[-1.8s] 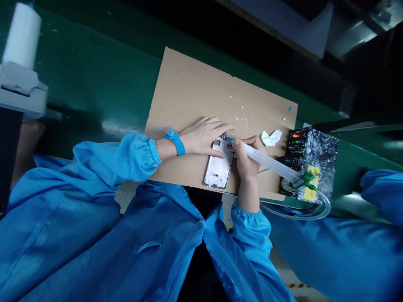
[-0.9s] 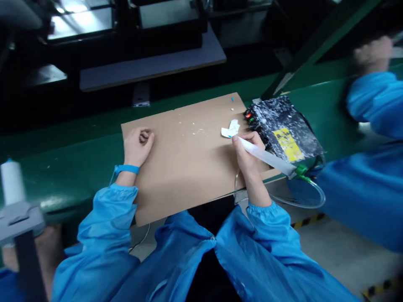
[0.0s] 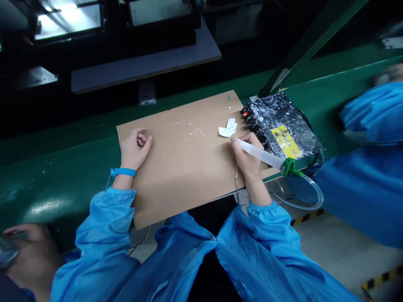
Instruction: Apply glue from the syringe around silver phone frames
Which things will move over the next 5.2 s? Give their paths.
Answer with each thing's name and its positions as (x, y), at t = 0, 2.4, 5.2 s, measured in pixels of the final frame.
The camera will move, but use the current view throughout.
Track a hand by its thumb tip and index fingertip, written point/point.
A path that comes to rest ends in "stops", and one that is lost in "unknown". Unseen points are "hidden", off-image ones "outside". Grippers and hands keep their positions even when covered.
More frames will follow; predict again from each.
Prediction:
right hand: (233, 138)/(239, 146) (231, 137)/(241, 135) unknown

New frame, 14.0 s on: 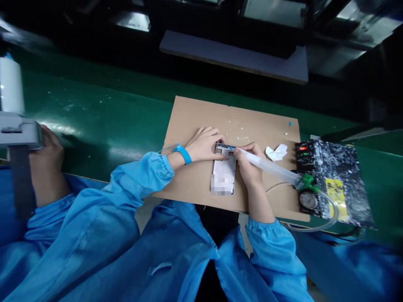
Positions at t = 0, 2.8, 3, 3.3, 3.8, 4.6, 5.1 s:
translucent glue syringe with green cap: (272, 168) hidden (262, 167) (260, 167) (260, 167) stops

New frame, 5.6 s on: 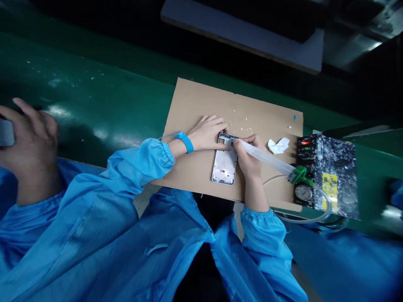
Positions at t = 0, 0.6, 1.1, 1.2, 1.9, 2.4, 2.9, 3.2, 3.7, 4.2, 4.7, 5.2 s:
translucent glue syringe with green cap: (266, 159) (268, 159) (268, 158) (268, 159) (267, 158) (267, 158) (265, 157) (264, 157) (264, 156) (269, 162) (272, 168) (270, 166)
silver phone frame: (225, 159) (225, 160) (225, 159) (225, 160) (225, 160) (225, 160) (225, 160) (225, 160) (225, 160) (225, 158) (204, 63) (204, 63)
left hand: (228, 148)/(224, 137) (228, 148)/(224, 137) (229, 148)/(225, 137) (230, 149)/(225, 137) (229, 148)/(224, 137) (229, 148)/(224, 137) (230, 148)/(224, 137) (229, 149)/(225, 137) (229, 147)/(224, 137) (229, 146)/(226, 133) (201, 98)/(197, 103) (200, 99)/(200, 94)
right hand: (235, 139)/(242, 146) (236, 139)/(243, 146) (234, 139)/(242, 146) (234, 139)/(241, 146) (234, 138)/(240, 146) (233, 138)/(240, 145) (233, 137)/(240, 144) (233, 137)/(239, 143) (232, 138)/(239, 145) (238, 137)/(242, 142) (249, 136)/(252, 140) (248, 136)/(250, 140)

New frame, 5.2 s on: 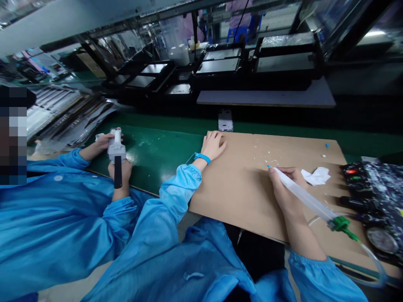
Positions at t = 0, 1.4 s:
translucent glue syringe with green cap: (305, 197) (376, 224)
right hand: (270, 167)/(277, 171) (324, 182)/(333, 187)

